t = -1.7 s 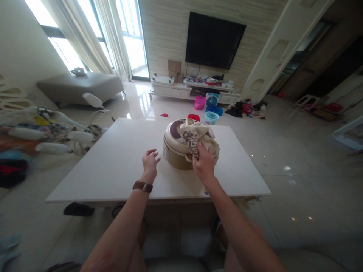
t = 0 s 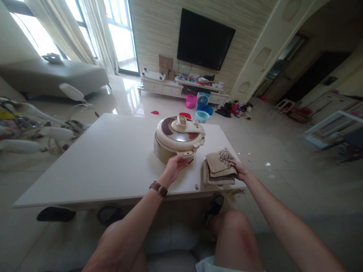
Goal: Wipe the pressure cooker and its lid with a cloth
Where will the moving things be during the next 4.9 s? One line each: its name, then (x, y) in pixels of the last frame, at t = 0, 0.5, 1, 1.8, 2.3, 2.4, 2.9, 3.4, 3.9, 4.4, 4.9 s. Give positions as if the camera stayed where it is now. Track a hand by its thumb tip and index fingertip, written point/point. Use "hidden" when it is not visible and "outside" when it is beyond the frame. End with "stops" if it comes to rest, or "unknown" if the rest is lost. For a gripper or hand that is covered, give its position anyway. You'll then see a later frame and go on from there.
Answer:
beige patterned cloth: (220, 167) (213, 170) (211, 171) (213, 173) (209, 171) (209, 171) (213, 169) (211, 174) (206, 179) (203, 174) (216, 179)
left hand: (185, 155)/(187, 155) (185, 154)/(184, 155) (185, 154)/(185, 156) (203, 181)/(202, 179) (209, 187)/(215, 181) (208, 183)/(213, 179) (209, 171)/(213, 169) (209, 174)/(211, 171) (205, 172)/(208, 173) (198, 166)/(202, 166) (212, 179)/(217, 175)
right hand: (227, 161)/(225, 163) (213, 181)/(212, 176) (206, 185)/(206, 181) (228, 189)/(221, 177) (221, 187)/(221, 178) (221, 184)/(222, 177) (218, 175)/(219, 174) (217, 168)/(216, 172) (206, 171)/(204, 170) (203, 188)/(200, 178) (218, 175)/(219, 171)

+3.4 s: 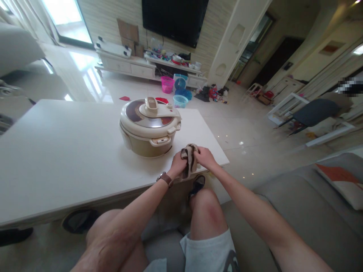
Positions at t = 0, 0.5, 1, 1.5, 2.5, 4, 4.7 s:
beige patterned cloth: (189, 159) (185, 164) (181, 160) (194, 163) (199, 161) (183, 165) (195, 164)
left hand: (188, 158)/(190, 156) (183, 157)/(186, 158) (175, 152)/(179, 152) (188, 163)/(194, 158) (175, 153)/(181, 153) (182, 161)/(183, 162) (174, 159)/(180, 158)
right hand: (195, 152)/(195, 155) (184, 156)/(182, 155) (181, 173)/(178, 164) (195, 158)/(197, 154) (208, 158)/(206, 154) (179, 169)/(185, 161) (220, 148)/(218, 147)

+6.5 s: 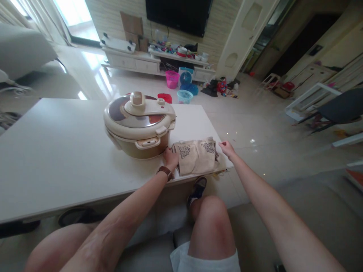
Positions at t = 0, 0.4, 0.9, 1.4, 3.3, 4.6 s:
beige patterned cloth: (196, 156) (196, 158) (198, 160) (199, 162) (233, 159) (228, 162)
right hand: (218, 144)/(220, 145) (214, 162)/(217, 161) (220, 158)/(223, 159) (221, 159)/(222, 160) unknown

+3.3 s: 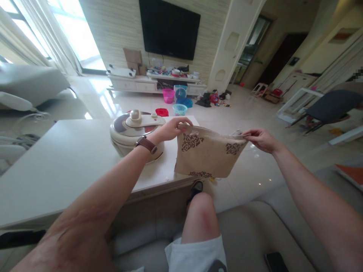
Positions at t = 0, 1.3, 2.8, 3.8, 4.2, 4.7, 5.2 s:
beige patterned cloth: (208, 153) (207, 158) (193, 159) (179, 157) (179, 127) (135, 133) (157, 136)
left hand: (185, 131)/(191, 128) (177, 133)/(180, 129) (174, 165)/(174, 160) (162, 170)/(164, 169) (135, 163)/(139, 163) (105, 158)/(111, 156) (115, 156)/(121, 155)

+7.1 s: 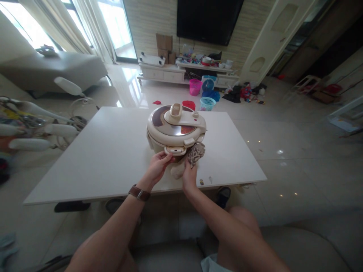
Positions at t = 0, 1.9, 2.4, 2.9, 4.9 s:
beige patterned cloth: (192, 157) (186, 167) (173, 176) (114, 139) (158, 157)
left hand: (174, 154)/(173, 153) (173, 158)/(175, 164) (169, 171)/(175, 172) (113, 139)/(111, 131) (179, 156)/(179, 155)
right hand: (188, 158)/(187, 155) (193, 163)/(190, 161) (201, 158)/(200, 161) (197, 160)/(196, 163) (202, 143)/(202, 141)

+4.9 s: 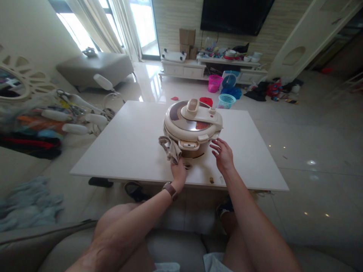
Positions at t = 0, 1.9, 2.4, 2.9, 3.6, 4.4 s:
beige patterned cloth: (171, 150) (168, 146) (170, 133) (175, 149) (175, 148) (170, 147)
cream and gold pressure cooker with lid: (192, 128) (192, 129) (202, 135) stops
left hand: (192, 151)/(192, 150) (174, 146)/(172, 142) (177, 135)/(178, 135) (182, 150)/(182, 148) (182, 148)/(181, 145) (178, 146)/(177, 144)
right hand: (216, 141)/(217, 139) (216, 135)/(218, 138) (213, 152)/(212, 157) (199, 154)/(201, 155) (225, 142)/(224, 149) (215, 151)/(213, 157)

